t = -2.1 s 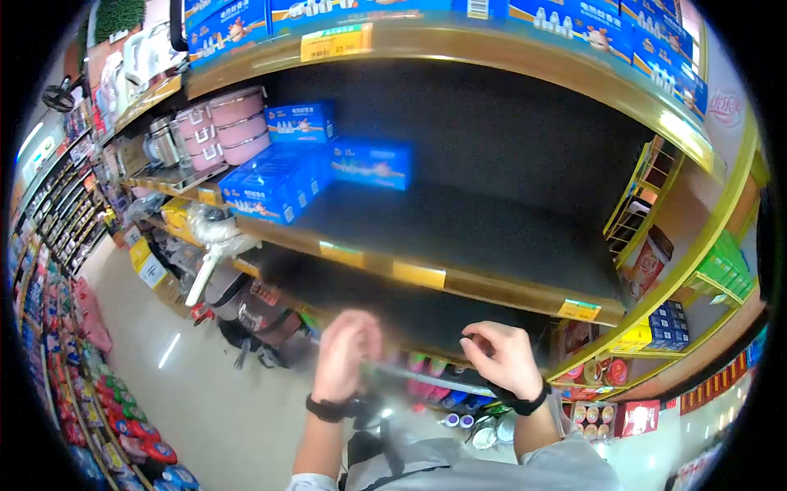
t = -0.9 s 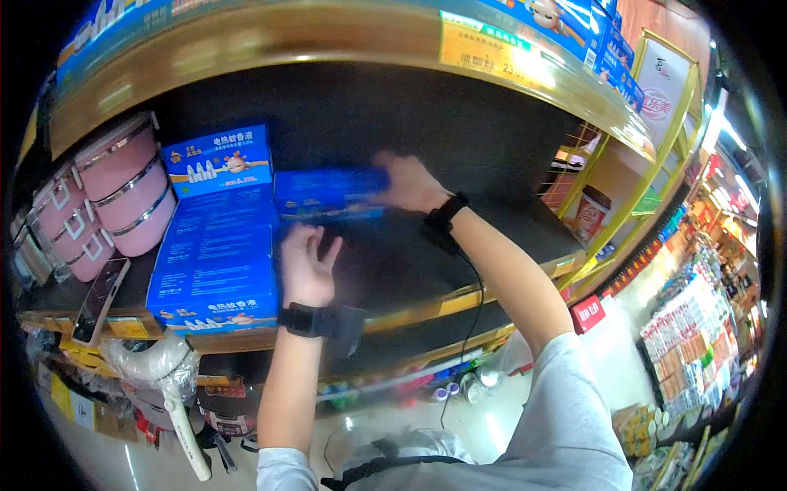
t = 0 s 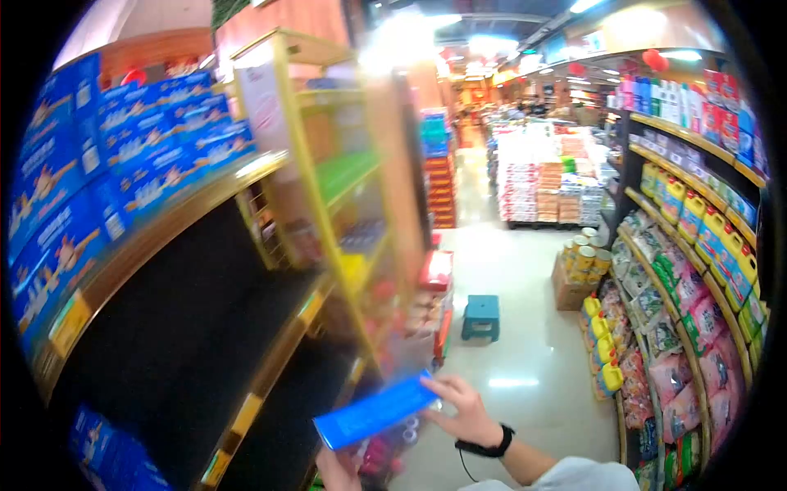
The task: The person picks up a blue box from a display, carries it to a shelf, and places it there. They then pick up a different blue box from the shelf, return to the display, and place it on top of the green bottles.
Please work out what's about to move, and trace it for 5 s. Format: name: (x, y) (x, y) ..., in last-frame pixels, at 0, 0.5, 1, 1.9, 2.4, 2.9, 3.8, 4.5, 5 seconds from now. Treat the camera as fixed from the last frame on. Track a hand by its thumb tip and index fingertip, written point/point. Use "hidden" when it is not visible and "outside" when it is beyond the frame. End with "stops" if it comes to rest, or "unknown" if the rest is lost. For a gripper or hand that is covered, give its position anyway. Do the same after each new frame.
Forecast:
blue mosquito repellent box: (376, 412) (535, 393) (559, 337) (575, 252) (568, 230) (540, 199) (517, 169) (499, 161) (481, 160)
left hand: (346, 445)/(346, 434) (498, 398)/(499, 404) (523, 337)/(528, 346) (550, 252)/(556, 258) (548, 229)/(552, 235) (521, 203)/(527, 206) (505, 169)/(506, 174) (488, 161)/(489, 165) (470, 160)/(471, 163)
right hand: (425, 411)/(424, 381) (566, 398)/(580, 373) (587, 339)/(597, 321) (593, 249)/(597, 237) (583, 228)/(585, 219) (553, 195)/(554, 187) (527, 165)/(528, 159) (508, 161)/(509, 157) (489, 159)/(489, 154)

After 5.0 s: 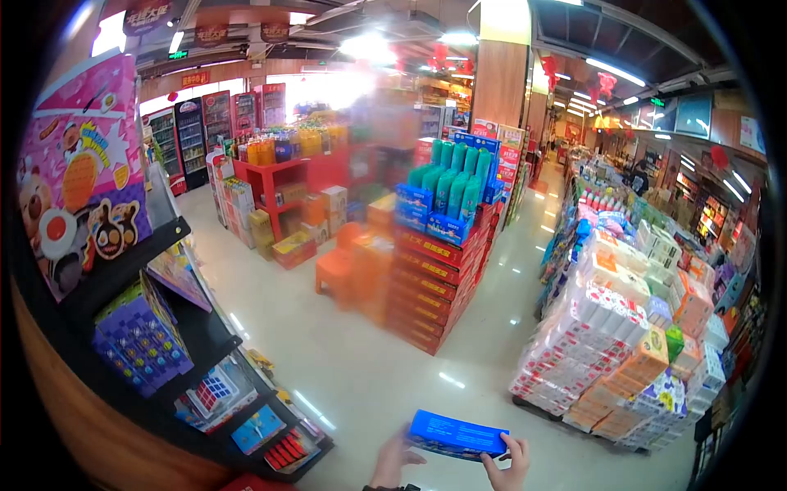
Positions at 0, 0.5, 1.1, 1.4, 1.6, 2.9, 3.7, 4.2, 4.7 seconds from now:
blue mosquito repellent box: (457, 437) (435, 403) (481, 328) (490, 319) (485, 308) (453, 228) (452, 208) stops
left hand: (402, 435)/(415, 429) (388, 412)/(396, 410) (443, 337)/(444, 341) (458, 325)/(455, 325) (462, 321)/(459, 322) (424, 231)/(429, 239) (433, 212)/(434, 218) stops
right hand: (485, 456)/(504, 434) (465, 419)/(478, 396) (502, 340)/(512, 324) (508, 330)/(519, 316) (503, 317)/(513, 305) (466, 233)/(474, 223) (465, 212)/(471, 202) stops

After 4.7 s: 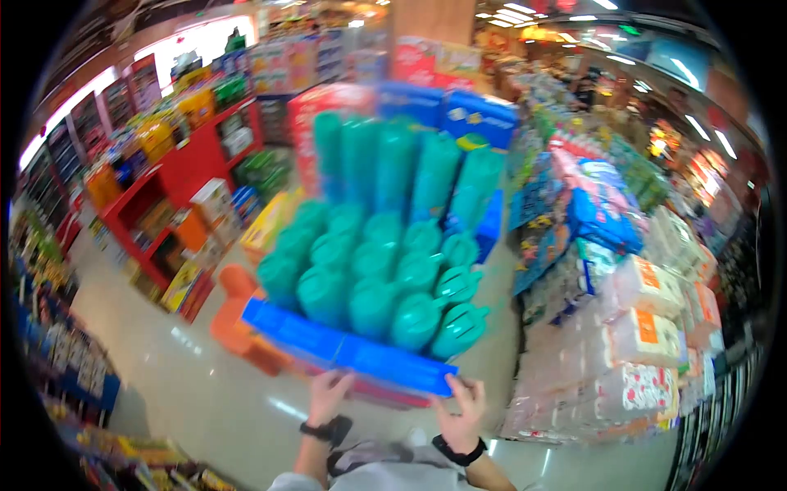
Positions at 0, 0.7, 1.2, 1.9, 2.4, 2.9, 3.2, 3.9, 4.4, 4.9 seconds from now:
left hand: (350, 376)/(350, 387) (350, 380)/(350, 386) (346, 397)/(345, 406) (432, 447)/(426, 453) outside outside outside unknown
right hand: (433, 397)/(450, 377) (431, 402)/(464, 382) (441, 433)/(456, 423) outside outside outside unknown

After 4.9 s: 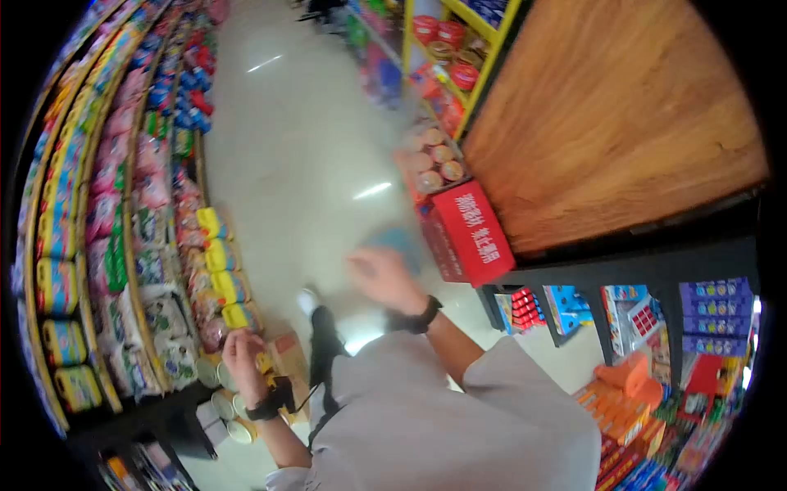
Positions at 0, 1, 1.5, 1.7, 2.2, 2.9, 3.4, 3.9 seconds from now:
left hand: (241, 332)/(250, 331) (159, 187)/(164, 191) (175, 105)/(178, 109) (189, 75)/(191, 80) (231, 34)/(232, 39) outside outside outside
right hand: (351, 263)/(351, 259) (191, 151)/(193, 149) (215, 65)/(217, 66) (226, 41)/(228, 41) (253, 24)/(255, 23) outside outside outside

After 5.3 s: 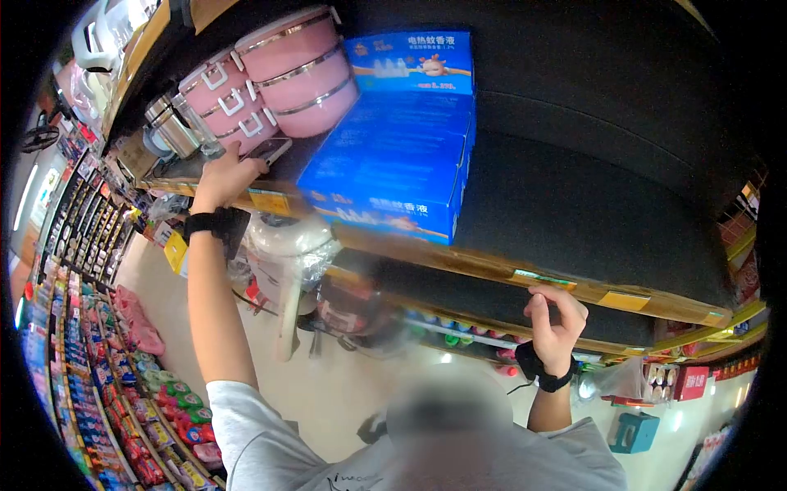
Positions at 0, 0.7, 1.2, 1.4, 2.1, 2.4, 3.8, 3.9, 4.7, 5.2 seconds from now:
blue mosquito repellent box: (376, 204) (376, 204) (376, 204) (376, 204) (378, 209) (377, 206) outside outside hidden hidden
smartphone: (262, 155) (252, 168) (249, 166) (245, 174) (245, 174) (245, 174) hidden hidden hidden hidden
left hand: (261, 164)/(236, 142) (242, 186)/(220, 150) (231, 175)/(209, 146) (282, 209)/(278, 201) (213, 296)/(216, 283) (254, 355)/(261, 358) outside/(580, 490) outside unknown
right hand: (535, 296)/(533, 291) (536, 285)/(533, 284) (540, 280)/(536, 281) (533, 282)/(530, 279) (425, 228)/(439, 167) (421, 229)/(437, 176) outside unknown

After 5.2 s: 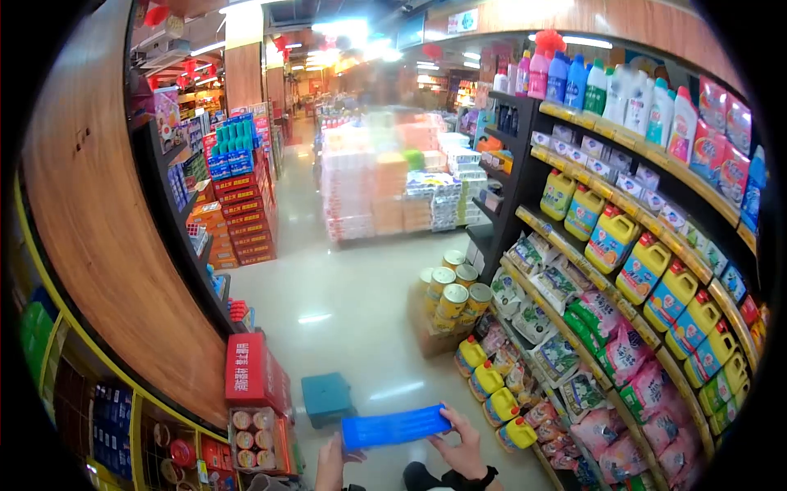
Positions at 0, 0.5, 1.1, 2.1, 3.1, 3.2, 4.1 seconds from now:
blue mosquito repellent box: (395, 428) (428, 327) (400, 247) (352, 195) (327, 173) (320, 171) (299, 161)
left hand: (337, 437)/(356, 433) (382, 333)/(396, 346) (365, 250)/(379, 262) (333, 200)/(337, 205) (309, 179)/(316, 183) (302, 177)/(310, 182) (285, 164)/(290, 167)
right hand: (428, 438)/(440, 411) (457, 330)/(464, 304) (419, 247)/(423, 229) (367, 191)/(369, 181) (337, 168)/(338, 161) (329, 165)/(331, 159) (308, 158)/(307, 153)

